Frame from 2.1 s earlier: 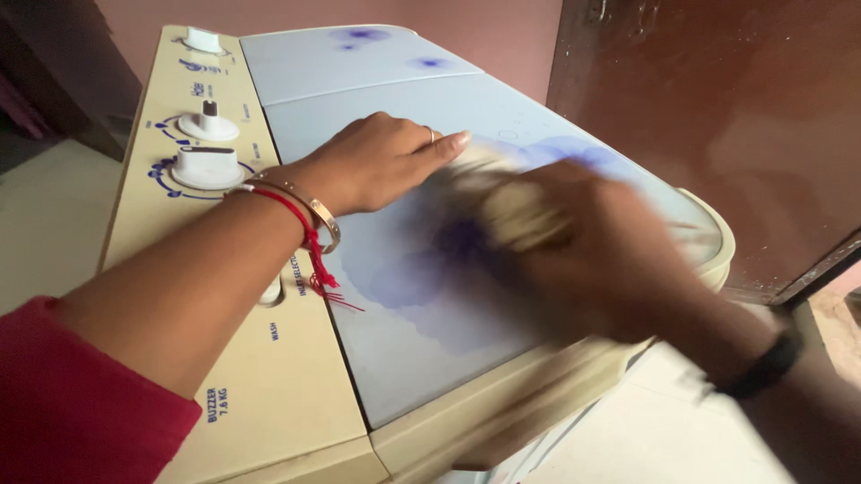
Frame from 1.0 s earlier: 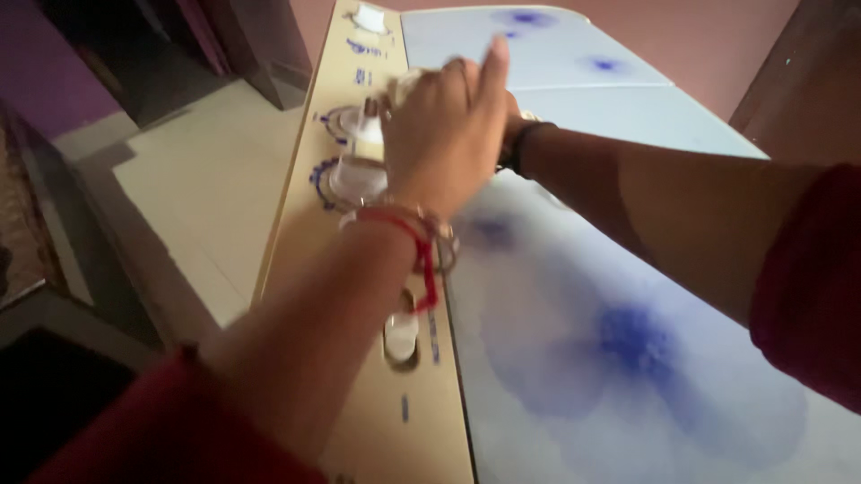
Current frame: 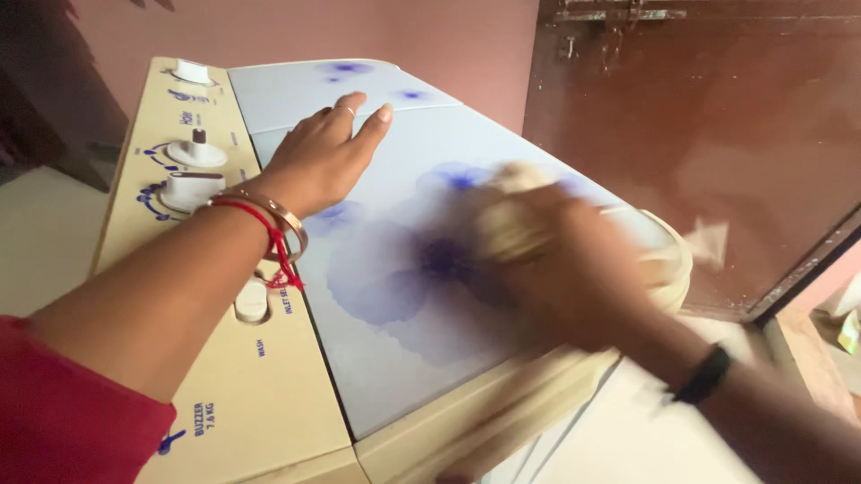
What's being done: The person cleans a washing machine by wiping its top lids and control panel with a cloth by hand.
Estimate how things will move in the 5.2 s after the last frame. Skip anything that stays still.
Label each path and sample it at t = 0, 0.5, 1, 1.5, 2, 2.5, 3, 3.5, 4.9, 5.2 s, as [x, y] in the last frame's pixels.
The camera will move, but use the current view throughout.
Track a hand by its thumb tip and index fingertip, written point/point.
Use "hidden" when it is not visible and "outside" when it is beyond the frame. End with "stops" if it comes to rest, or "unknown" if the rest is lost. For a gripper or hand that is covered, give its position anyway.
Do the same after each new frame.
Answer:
cream cleaning cloth: [522, 219] [667, 208] [407, 259] [459, 243] [560, 172] [435, 112] [383, 250] [547, 238] [293, 302] [292, 239]
left hand: [382, 117]/[355, 99] [398, 114]/[360, 82] [414, 108]/[379, 70] [418, 129]/[388, 91] [439, 172]/[417, 110] [429, 161]/[394, 103] [392, 109]/[370, 105] [426, 192]/[397, 151] [255, 122]/[247, 134] [210, 253]/[200, 234]
right hand: [491, 269]/[514, 249] [637, 246]/[648, 203] [438, 327]/[410, 269] [492, 316]/[467, 249] [557, 210]/[560, 161] [424, 144]/[430, 123] [399, 271]/[370, 232] [551, 306]/[542, 252] [315, 391]/[267, 305] [271, 246]/[284, 203]

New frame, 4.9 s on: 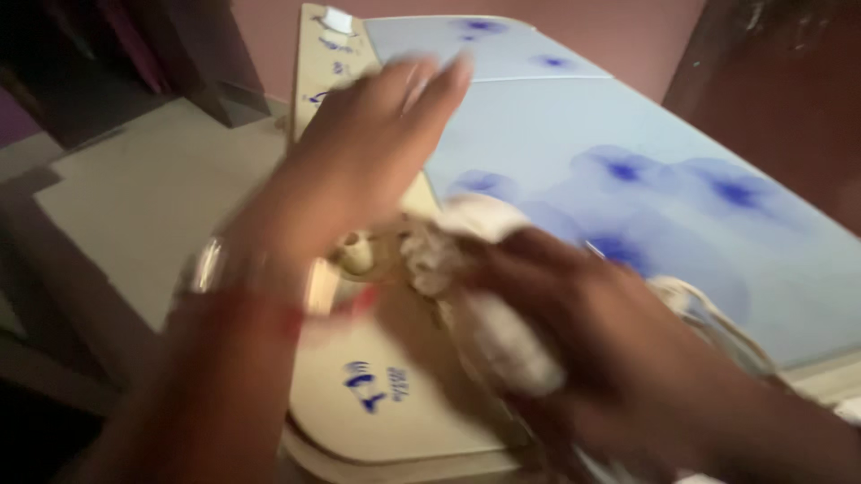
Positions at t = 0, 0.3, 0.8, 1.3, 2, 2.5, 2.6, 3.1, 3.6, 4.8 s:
cream cleaning cloth: [482, 282] [450, 210] [495, 292] [491, 247] [438, 315] [373, 350] [355, 324] [357, 296] [327, 215] [350, 188]
left hand: [467, 86]/[430, 97] [384, 214]/[370, 192] [396, 226]/[408, 194] [398, 211]/[411, 192] [379, 210]/[363, 145] [326, 162]/[383, 156] [271, 144]/[369, 144] [357, 247]/[356, 183] [342, 180]/[281, 89] [358, 187]/[319, 101]
right hand: [496, 378]/[456, 281] [432, 215]/[445, 172] [485, 349]/[483, 287] [477, 297]/[483, 224] [445, 398]/[406, 282] [354, 436]/[355, 335] [327, 406]/[327, 312] [333, 351]/[328, 277] [429, 209]/[412, 195] [435, 261]/[421, 244]

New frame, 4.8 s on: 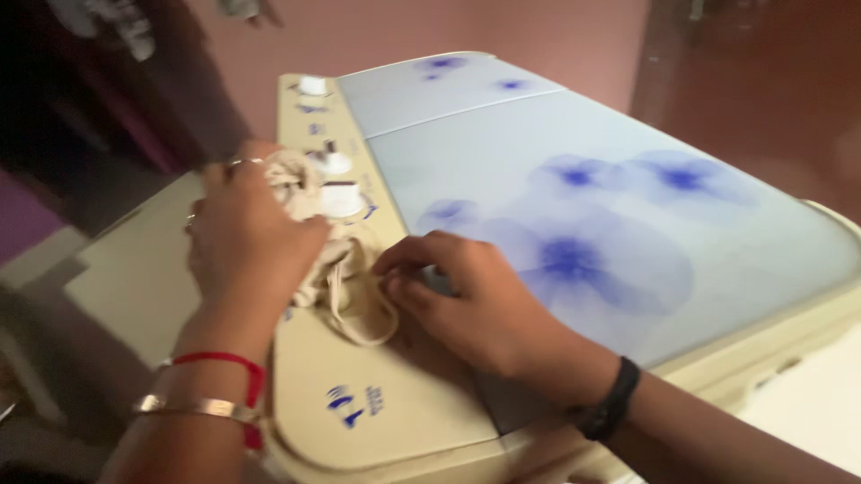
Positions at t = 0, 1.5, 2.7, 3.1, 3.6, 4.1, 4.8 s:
cream cleaning cloth: [312, 229] [264, 339] [440, 360] [678, 299] outside outside [628, 225]
left hand: [324, 226]/[278, 155] [279, 329]/[251, 281] [473, 437]/[451, 320] [719, 379]/[640, 198] [711, 336]/[660, 243] [710, 281]/[622, 238] [581, 196]/[550, 206]
right hand: [394, 284]/[383, 271] [413, 284]/[397, 271] [449, 271]/[428, 258] [664, 302]/[627, 245] [672, 267]/[676, 189] [860, 268]/outside [625, 193]/[609, 198]

